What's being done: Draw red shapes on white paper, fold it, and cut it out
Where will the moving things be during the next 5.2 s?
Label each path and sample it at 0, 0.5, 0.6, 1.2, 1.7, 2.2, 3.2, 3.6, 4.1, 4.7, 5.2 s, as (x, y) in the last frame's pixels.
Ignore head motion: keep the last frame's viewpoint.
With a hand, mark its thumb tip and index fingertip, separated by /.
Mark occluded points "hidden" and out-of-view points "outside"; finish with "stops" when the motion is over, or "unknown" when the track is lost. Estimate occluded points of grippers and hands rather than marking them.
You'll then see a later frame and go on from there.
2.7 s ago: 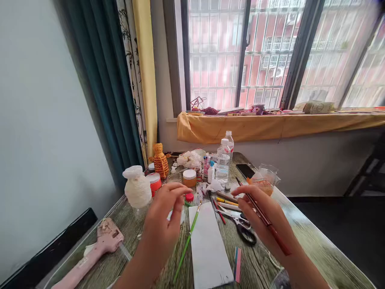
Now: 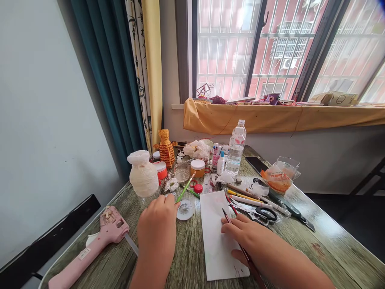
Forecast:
white paper sheet: (221, 234) (223, 236) (223, 236) (221, 229) (219, 225) (216, 214) (211, 209) (212, 218) (224, 241) stops
dark red marker pen: (243, 249) (245, 248) (245, 247) (272, 253) (274, 262) (262, 257) (243, 253) (250, 258) (267, 224) (261, 227) (264, 229)
pink and blue paper strip: (258, 264) (258, 264) (258, 264) (258, 264) (259, 266) hidden hidden hidden (259, 232) (258, 233) (262, 237)
left hand: (172, 203)/(173, 208) (188, 206)/(187, 206) (204, 220)/(206, 228) (246, 279)/(231, 239) (229, 262)/(233, 263) (216, 241)/(228, 250) (202, 227)/(211, 239) (209, 244)/(219, 255) (246, 277)/(237, 241) (194, 228)/(199, 206) (140, 150)/(142, 155)

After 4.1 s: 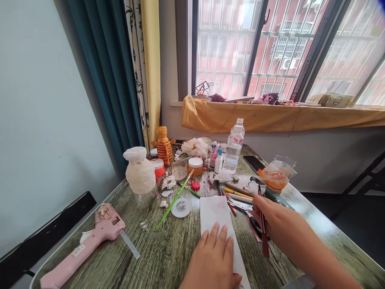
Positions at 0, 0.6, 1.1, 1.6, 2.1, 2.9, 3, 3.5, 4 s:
dark red marker pen: (263, 222) (256, 225) (260, 227) stops
left hand: (241, 273)/(233, 239) (190, 226)/(196, 204) (136, 147)/(138, 152) (137, 151)/(138, 154) (145, 173)/(122, 147) (148, 174)/(126, 151) (147, 175)/(125, 152) (145, 169)/(122, 151) (146, 171)/(127, 151)
right hand: (257, 211)/(260, 221) (248, 208)/(253, 221) (252, 211)/(255, 223) (256, 212)/(256, 223) (257, 212)/(258, 226) (254, 214)/(257, 226) stops

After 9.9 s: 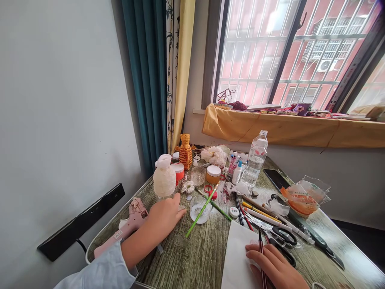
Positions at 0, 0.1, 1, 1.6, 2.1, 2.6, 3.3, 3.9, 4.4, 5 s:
green paintbrush: (203, 210) (203, 210) (215, 220) (196, 206) stops
white paper sheet: hidden (242, 261) (242, 267) (242, 272) (242, 277) outside (242, 274) (238, 266) (231, 276) (234, 259)
dark red marker pen: hidden (263, 262) (262, 272) (262, 276) (262, 279) (260, 276) (259, 273) (274, 288) outside (280, 281)
left hand: (183, 209)/(177, 205) (180, 208)/(174, 205) (202, 232)/(202, 246) (192, 211)/(185, 217) (206, 232)/(201, 234) (262, 266)/(255, 217) outside/(238, 261) (227, 285)/(235, 267) (215, 257)/(215, 279) (209, 251)/(204, 228)

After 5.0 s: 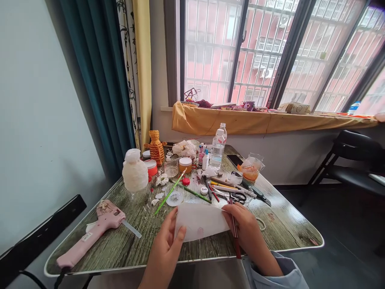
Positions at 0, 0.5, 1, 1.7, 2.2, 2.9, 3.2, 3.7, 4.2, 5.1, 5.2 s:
white paper sheet: (202, 221) (209, 224) (214, 230) (204, 223) stops
dark red marker pen: (234, 225) (236, 212) (235, 204) (219, 198) (221, 202) (220, 205) (221, 209) (220, 209) (220, 208) (223, 206) (224, 203)
left hand: (182, 221)/(179, 210) (219, 258)/(212, 231) (206, 269)/(212, 235) (195, 238)/(207, 223) unknown
right hand: (224, 210)/(221, 215) (223, 202)/(222, 206) (214, 198)/(207, 198) (202, 198)/(209, 207) (204, 203)/(216, 213) (203, 206)/(217, 217) (204, 212)/(215, 223) (203, 215)/(216, 223) (202, 214)/(216, 221) (206, 212)/(219, 214) (207, 210)/(220, 212)

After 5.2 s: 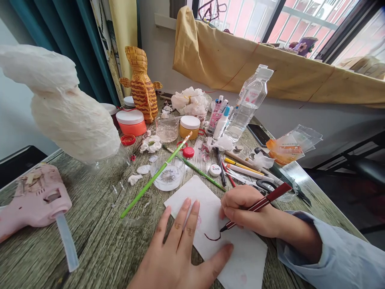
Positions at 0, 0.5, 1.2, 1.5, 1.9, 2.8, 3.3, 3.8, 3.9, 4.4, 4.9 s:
dark red marker pen: (256, 207) (257, 205) (259, 207) (259, 209) (259, 210) (247, 217) (246, 218) (248, 217) (247, 220) (248, 213) (248, 211)
left hand: (220, 248)/(234, 225) (213, 266)/(235, 242) (217, 274)/(235, 242) (215, 272)/(235, 242) (215, 271)/(237, 243) (215, 263)/(236, 241) (217, 254)/(237, 235) (215, 263)/(235, 237) (213, 262)/(235, 238) (212, 260)/(230, 237) (212, 262)/(230, 238)
right hand: (221, 211)/(245, 219) (222, 199)/(241, 212) (224, 206)/(245, 214) (222, 208)/(245, 215) (221, 208)/(241, 221) (212, 217)/(233, 225) (211, 217)/(232, 226) (211, 215)/(231, 227) (211, 217)/(231, 227) (212, 209)/(230, 222) (213, 204)/(231, 217)

